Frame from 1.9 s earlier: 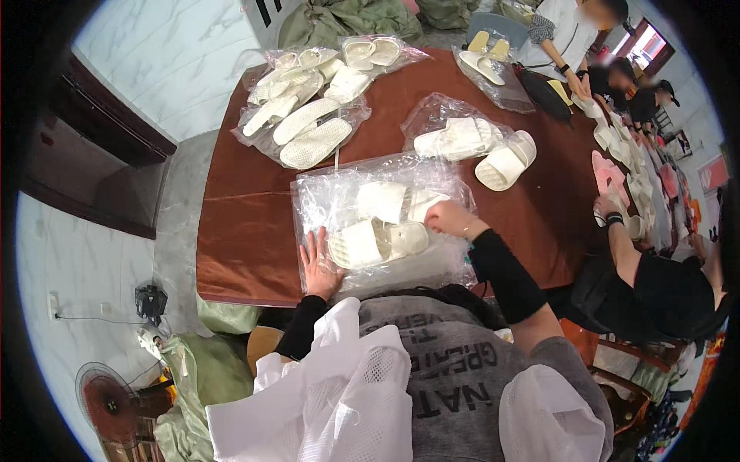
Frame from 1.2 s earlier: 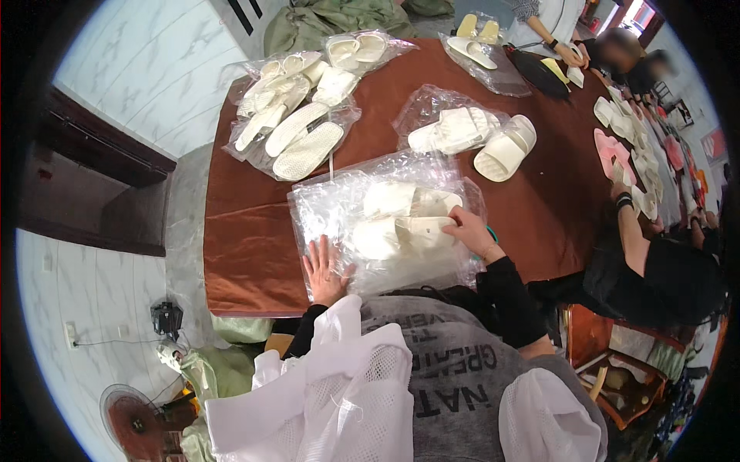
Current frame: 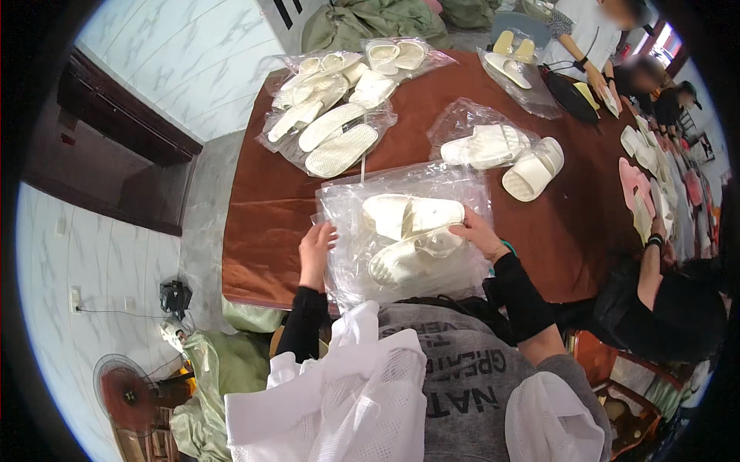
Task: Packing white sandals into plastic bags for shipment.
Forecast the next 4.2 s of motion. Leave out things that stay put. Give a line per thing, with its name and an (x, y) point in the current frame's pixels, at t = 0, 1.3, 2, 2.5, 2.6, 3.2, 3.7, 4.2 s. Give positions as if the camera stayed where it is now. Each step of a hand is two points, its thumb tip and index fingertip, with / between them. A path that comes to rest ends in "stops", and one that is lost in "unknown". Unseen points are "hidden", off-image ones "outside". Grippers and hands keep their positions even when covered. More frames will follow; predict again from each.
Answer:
white slide sandal: (413, 215) (453, 155) (442, 182) (423, 215) stops
white slide sandal: (414, 254) (437, 219) (433, 228) (425, 253) stops
teal-handled scissors: (500, 257) (500, 257) (500, 257) (500, 257) (500, 257) (502, 247) (448, 248) (442, 241)
left hand: (327, 227)/(331, 224) (345, 242)/(336, 225) (355, 248)/(344, 228) (349, 251)/(338, 230) (349, 247)/(344, 229) (377, 233)/(379, 229) (382, 228)/(382, 225) (352, 233)/(352, 230)
right hand: (449, 229)/(446, 209) (503, 202)/(501, 190) (488, 206)/(486, 194) (475, 233)/(480, 214) (495, 238)/(502, 221) (501, 264)/(507, 236) (454, 260)/(453, 233) (452, 248)/(446, 228)

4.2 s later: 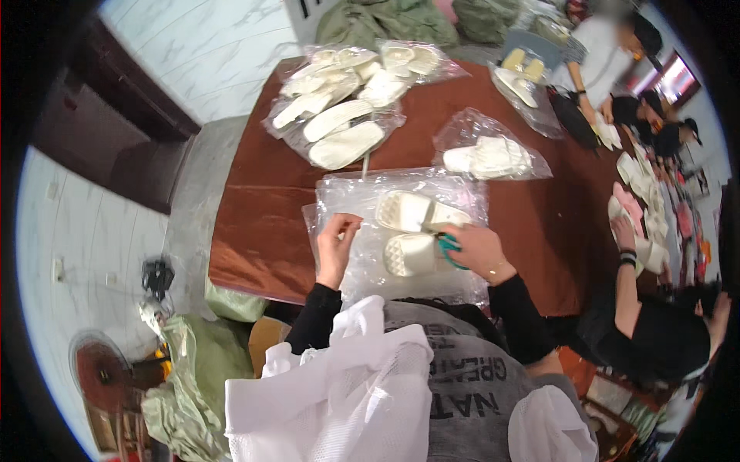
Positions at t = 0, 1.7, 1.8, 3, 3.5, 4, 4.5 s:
white slide sandal: (421, 214) (421, 214) (421, 214) (594, 198) stops
white slide sandal: (419, 254) (469, 220) (471, 217) (595, 186) (592, 188) stops
teal-handled scissors: (446, 244) hidden hidden (502, 248) stops
clear plastic bag: (486, 147) (486, 147) (486, 147) (486, 147) (531, 148) (465, 173) (423, 187)
white slide sandal: (486, 162) (486, 162) (486, 162) (486, 162) (509, 169) (523, 185) (523, 185)
white slide sandal: (497, 152) (497, 152) (497, 152) (497, 152) (515, 159) (507, 196) (507, 196)
left hand: (355, 225)/(355, 222) (385, 238)/(385, 211) (386, 238)/(384, 211) unknown
right hand: (452, 253)/(448, 233) (467, 249)/(473, 235) (473, 253)/(477, 238) (586, 218)/(591, 200) (573, 140)/(574, 148) (439, 153)/(437, 162) (462, 203)/(460, 188)

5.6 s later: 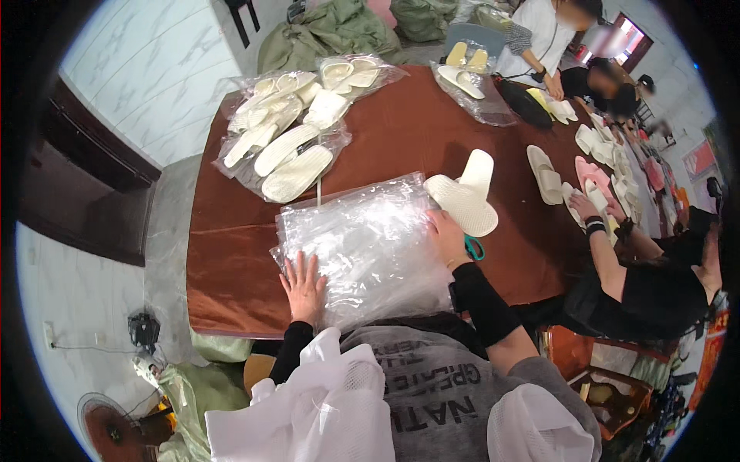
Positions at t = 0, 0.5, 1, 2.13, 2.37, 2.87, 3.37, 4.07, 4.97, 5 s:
white slide sandal: (475, 180) (476, 192) (543, 172) (543, 172) (543, 172) (543, 172) hidden hidden hidden hidden
white slide sandal: (460, 206) (479, 177) (527, 150) (527, 150) (527, 150) (527, 150) hidden hidden hidden hidden
clear plastic bag: (295, 163) (295, 163) (295, 163) (295, 163) (297, 155) (338, 177) (367, 256) stops
white slide sandal: (286, 149) (286, 149) (286, 149) (286, 149) (284, 146) (316, 148) (354, 239) (354, 240) (455, 211) (465, 207)
white slide sandal: (297, 173) (297, 173) (297, 173) (297, 173) (297, 165) (352, 210) (382, 284) (376, 283) (473, 253) (480, 252)
right hand: (430, 226)/(432, 207) (486, 196)/(495, 176) (449, 197)/(447, 173) (402, 239)/(401, 213) (397, 245)/(395, 220) (394, 244)/(394, 219) (411, 233)/(408, 220) (411, 258)/(408, 249) (497, 217)/(504, 215) (506, 214)/(512, 214)

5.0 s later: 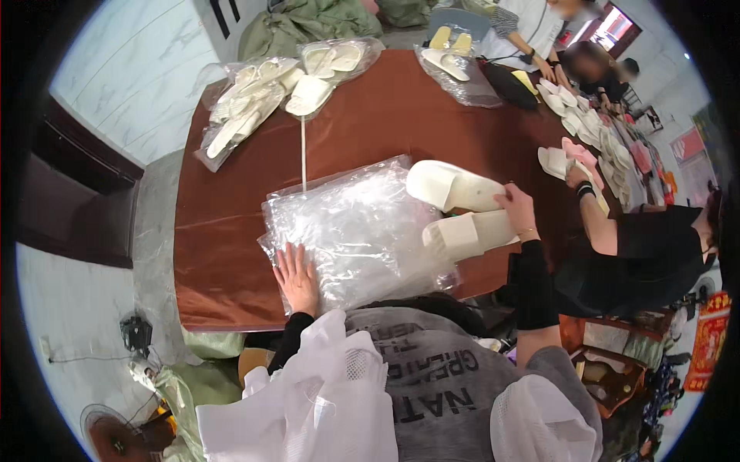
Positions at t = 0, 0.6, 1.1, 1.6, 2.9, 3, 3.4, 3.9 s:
teal-handled scissors: (457, 225) (457, 225) (448, 220) (453, 218) (458, 210) (438, 211) (371, 262) (362, 260)
white slide sandal: (456, 188) (350, 197) (349, 214) stops
white slide sandal: (472, 233) (375, 252) (365, 256) stops
left hand: (310, 265)/(300, 246) (313, 265)/(302, 247) (302, 264)/(300, 245) (323, 271)/(324, 259) (326, 270)/(323, 265) (326, 269)/(324, 264) (319, 268)/(318, 266) (314, 254)/(312, 250)
right hand: (496, 195)/(503, 194) (405, 195)/(410, 193) (454, 225)/(452, 216) (450, 231)/(455, 216) (445, 214)/(457, 195) (426, 221)/(433, 196) (377, 271)/(364, 249) (375, 270)/(363, 247)

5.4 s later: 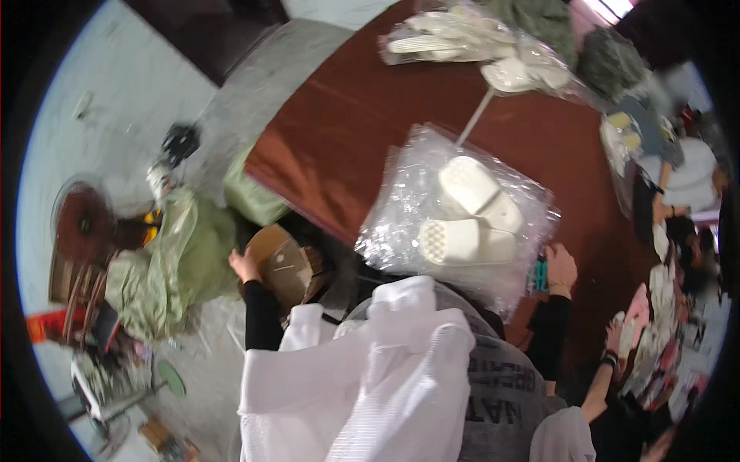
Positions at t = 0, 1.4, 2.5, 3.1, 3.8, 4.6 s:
teal-handled scissors: (539, 270) (554, 282) (554, 282) (554, 282) (571, 277) (573, 279)
clear plastic bag: (457, 222) (457, 222) (489, 224) (483, 224) (485, 227) (496, 230)
white slide sandal: (480, 195) (473, 192) (619, 287) stops
white slide sandal: (466, 243) (485, 202) (632, 271) stops
stack of clear plastic bags: (457, 222) (457, 222) (457, 222) (472, 225) (474, 227) (486, 230)
left hand: (278, 239)/(268, 237) (442, 195)/(447, 167) (449, 192)/(451, 167) (433, 190)/(442, 171) (419, 187)/(409, 166) (454, 206)/(466, 179)
right hand: (557, 255)/(563, 256) (490, 242)/(493, 234) (577, 242)/(584, 236) outside/(536, 437) (568, 270)/(581, 265) (514, 239)/(530, 211)

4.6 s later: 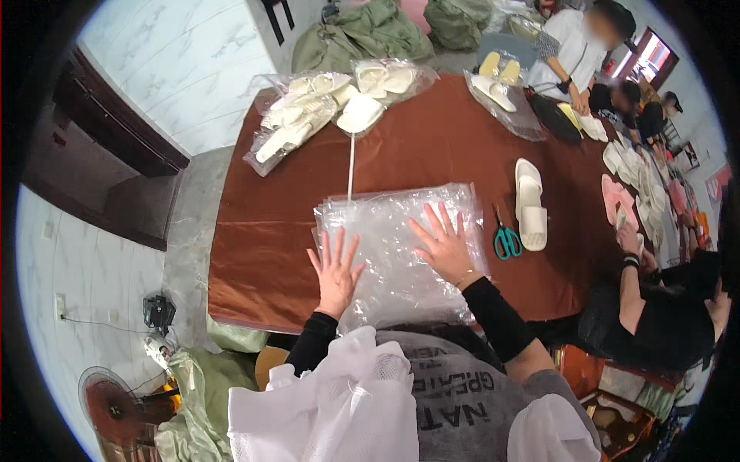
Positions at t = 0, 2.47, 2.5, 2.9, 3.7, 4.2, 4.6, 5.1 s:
clear plastic bag: (284, 139) (374, 240) (372, 240) (369, 234) (369, 237) (386, 206) (403, 181) (429, 196)
white slide sandal: (281, 141) (346, 220) (345, 220) (342, 213) (342, 213) (342, 213) (359, 186) (370, 224)
white slide sandal: hidden (395, 224) (394, 223) (393, 217) (393, 217) (392, 191) (401, 165) (437, 180)
left hand: (356, 263)/(348, 235) (362, 311)/(366, 304) (363, 313)/(367, 306) (361, 284)/(358, 270) (355, 295)/(350, 283) (364, 299)/(361, 284) (364, 295)/(361, 283) (358, 294)/(354, 283)
right hand: (423, 251)/(417, 220) (425, 254)/(423, 234) (425, 253)/(423, 234) (448, 241)/(445, 240) (389, 261)/(385, 236) (372, 210)/(384, 196) (398, 178)/(400, 170) (452, 200)/(442, 176)

